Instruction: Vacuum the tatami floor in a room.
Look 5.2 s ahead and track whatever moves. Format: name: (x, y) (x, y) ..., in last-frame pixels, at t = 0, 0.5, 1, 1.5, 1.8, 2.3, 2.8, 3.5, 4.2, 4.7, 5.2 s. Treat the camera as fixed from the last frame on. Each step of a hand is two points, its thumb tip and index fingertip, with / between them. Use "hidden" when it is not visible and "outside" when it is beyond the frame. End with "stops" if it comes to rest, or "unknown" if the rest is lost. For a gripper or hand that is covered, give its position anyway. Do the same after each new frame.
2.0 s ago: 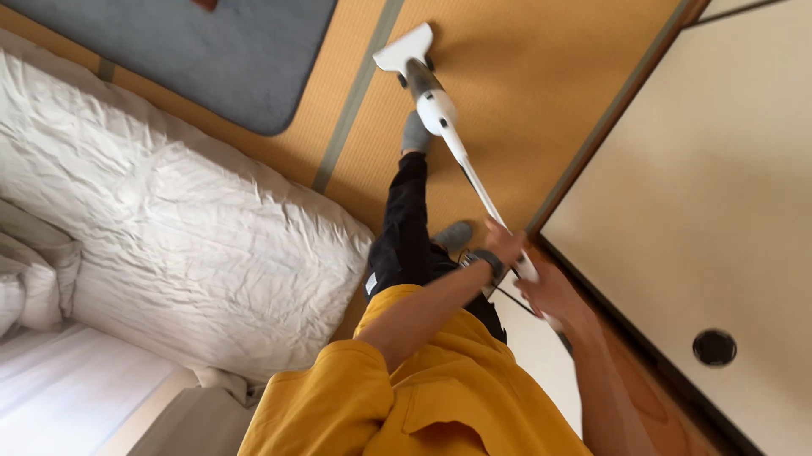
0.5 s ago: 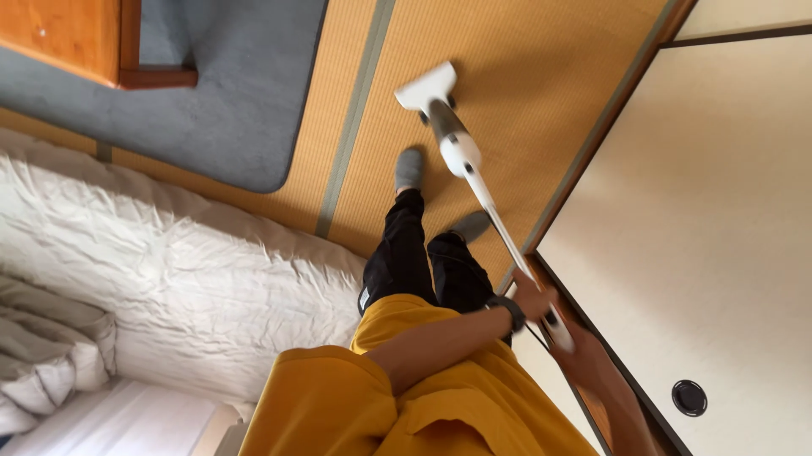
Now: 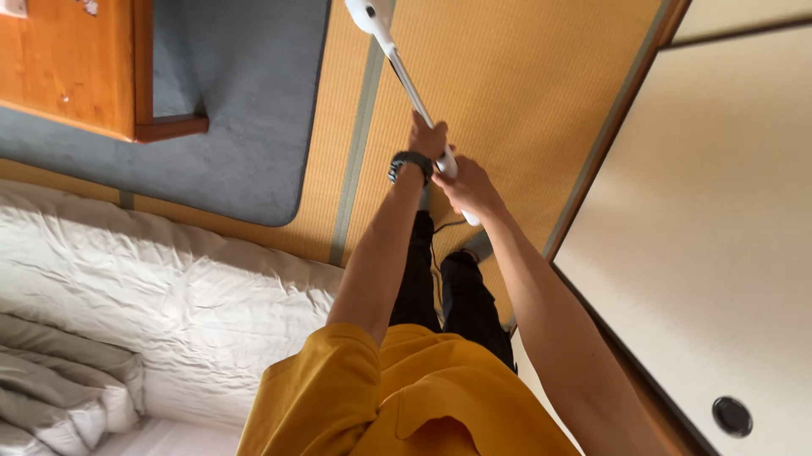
white corded stick vacuum cleaner: (372, 15) (481, 176) (522, 253) (461, 34) outside (522, 170) (533, 288) outside (479, 45) (567, 219) (576, 46)
left hand: (444, 123)/(416, 106) (560, 321)/(518, 295) (593, 403)/(574, 399) (516, 169)/(485, 154) (479, 67)/(450, 59) (585, 344)/(544, 322) (560, 451)/(535, 433) (549, 79)/(527, 72) (556, 194)/(507, 168) (602, 389)/(587, 388) (606, 222)/(567, 181)
right hand: (431, 171)/(442, 182) (552, 359)/(558, 355) (596, 455)/(598, 444) (519, 213)/(526, 209) (473, 103)/(478, 116) (580, 381)/(582, 371) outside (554, 105)/(554, 115) (580, 226)/(578, 207) (618, 425)/(618, 412) (617, 251)/(614, 240)

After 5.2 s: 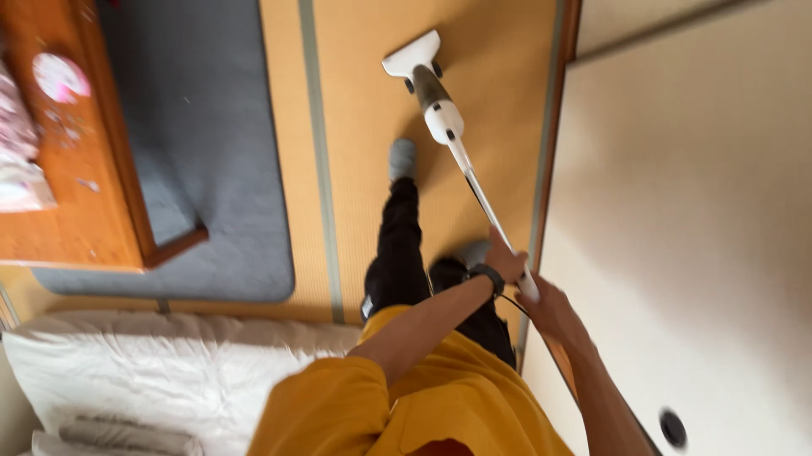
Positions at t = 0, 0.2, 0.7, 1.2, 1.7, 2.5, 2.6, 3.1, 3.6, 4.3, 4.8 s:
white corded stick vacuum cleaner: (444, 123) (383, 24) outside (421, 114) (517, 229) outside outside outside (506, 166) (570, 93) outside
left hand: (526, 256)/(485, 225) (478, 146)/(443, 127) (402, 41)/(373, 33) (536, 224)/(505, 224) (582, 351)/(566, 347) (501, 50)/(478, 36) (494, 21)/(475, 11) (524, 73)/(511, 84) (516, 335)/(506, 341) (576, 259)/(560, 268) (633, 107)/(604, 104)
right hand: (518, 290)/(519, 278) (470, 179)/(472, 178) (395, 75)/(408, 86) (535, 261)/(539, 250) (578, 449)/(580, 444) (481, 61)/(485, 73) (479, 37)/(476, 43) (504, 89)/(505, 105) (499, 351)/(498, 360) (565, 279)/(556, 280) (630, 107)/(618, 130)

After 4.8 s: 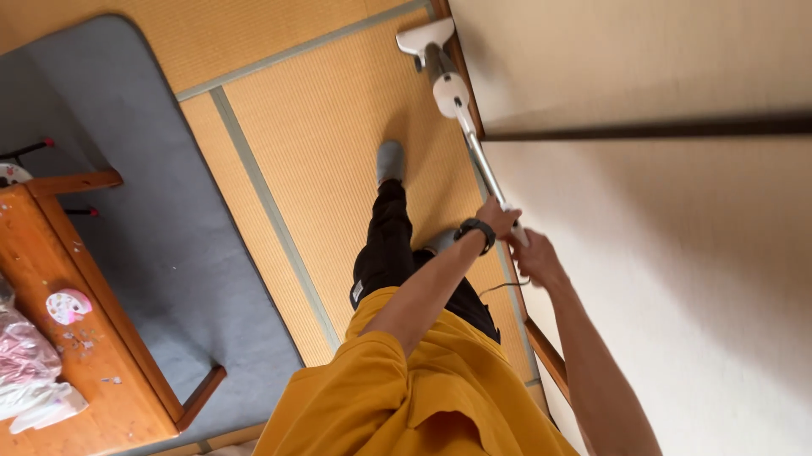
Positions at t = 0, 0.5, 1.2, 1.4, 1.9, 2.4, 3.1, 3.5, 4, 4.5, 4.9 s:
white corded stick vacuum cleaner: (452, 95) outside outside outside outside outside (455, 171) (472, 247) (497, 337) (507, 362) (464, 264)
left hand: (521, 212)/(501, 209) (484, 81)/(469, 79) outside outside outside (478, 45)/(459, 45) (499, 318)/(476, 287) (488, 404)/(466, 360) outside/(429, 418) outside/(435, 418) (454, 416)/(444, 394)
right hand: (509, 235)/(509, 250) (466, 85)/(469, 100) outside outside outside/(491, 19) (460, 43)/(463, 63) (480, 330)/(482, 343) (473, 420)/(476, 422) outside outside (432, 420)/(422, 433)

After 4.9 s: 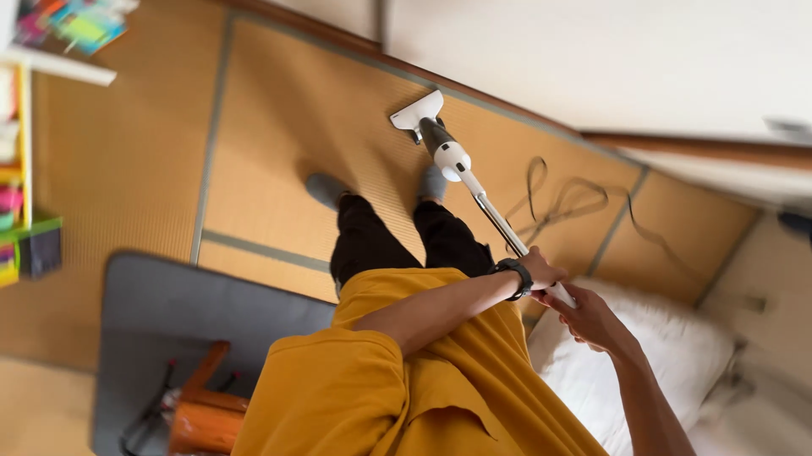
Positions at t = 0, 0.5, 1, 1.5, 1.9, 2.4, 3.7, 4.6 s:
white corded stick vacuum cleaner: (453, 161) (237, 96) (85, 69) (60, 51) (22, 33) (24, 20) outside outside
left hand: (567, 273)/(546, 265) (388, 128)/(379, 131) (246, 74)/(237, 77) (222, 57)/(214, 60) outside outside (144, 127)/(143, 133) (30, 161)/(37, 159)
right hand: (544, 295)/(549, 310) (372, 172)/(386, 174) (200, 106)/(224, 107) (192, 80)/(208, 71) outside outside (104, 166)/(119, 156) outside/(9, 199)

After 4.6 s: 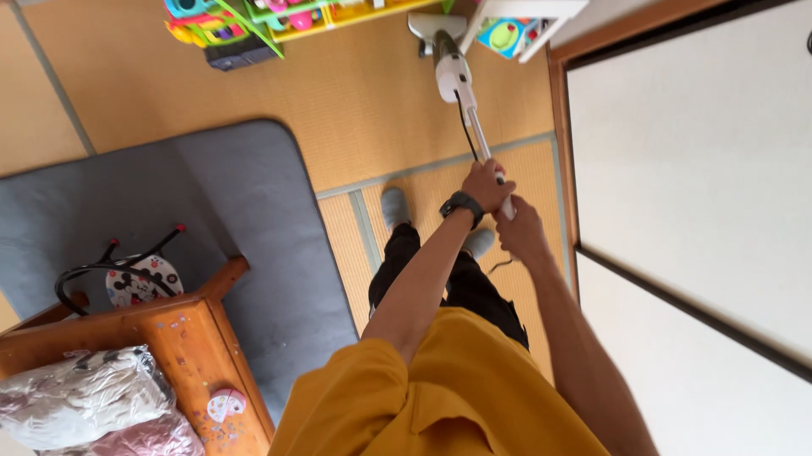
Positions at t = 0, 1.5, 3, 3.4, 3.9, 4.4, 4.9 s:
white corded stick vacuum cleaner: (454, 80) (461, 177) (445, 175) (481, 268) (411, 161) (362, 110) (421, 240)
left hand: (513, 185)/(499, 173) (552, 305)/(530, 290) (533, 283)/(513, 270) (588, 369)/(562, 357) (484, 254)/(472, 243) (430, 207)/(419, 193) (529, 347)/(507, 333)
right hand: (496, 208)/(497, 205) (539, 332)/(546, 311) (530, 323)/(533, 294) (592, 421)/(582, 382) (477, 299)/(479, 271) (419, 248)/(423, 225) (525, 401)/(523, 359)

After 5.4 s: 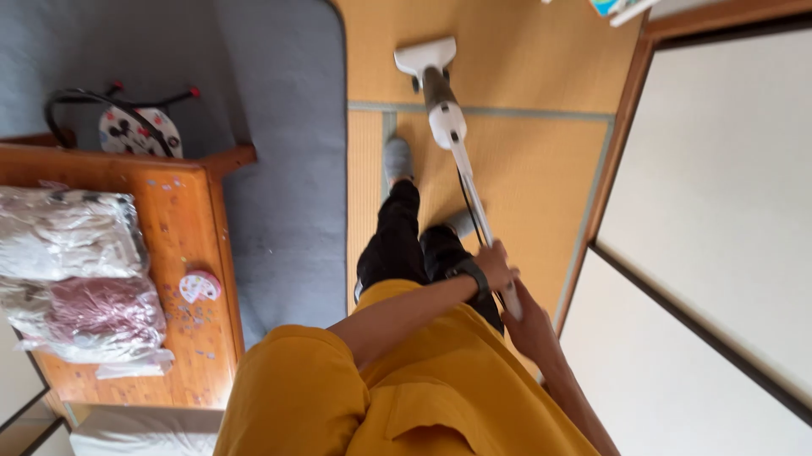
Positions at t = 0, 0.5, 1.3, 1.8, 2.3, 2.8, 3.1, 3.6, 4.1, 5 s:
white corded stick vacuum cleaner: (448, 125) outside (347, 33) (345, 55) (359, 150) (360, 171) (387, 212) (368, 335) (361, 427) outside
left hand: (518, 271)/(498, 256) (458, 119)/(450, 106) (449, 161)/(432, 151) (460, 166)/(441, 156) (479, 217)/(463, 212) (467, 229)/(452, 222) (487, 275)/(476, 263) (462, 355)/(452, 341) (443, 391)/(438, 386) (403, 398)/(405, 397)
right hand: (505, 313)/(516, 276) (438, 158)/(448, 125) (437, 206)/(437, 167) (449, 217)/(447, 178) (489, 272)/(479, 229) (472, 279)/(467, 246) (490, 321)/(484, 287) (478, 410)/(466, 382) (478, 445)/(449, 418) (427, 439)/(405, 436)

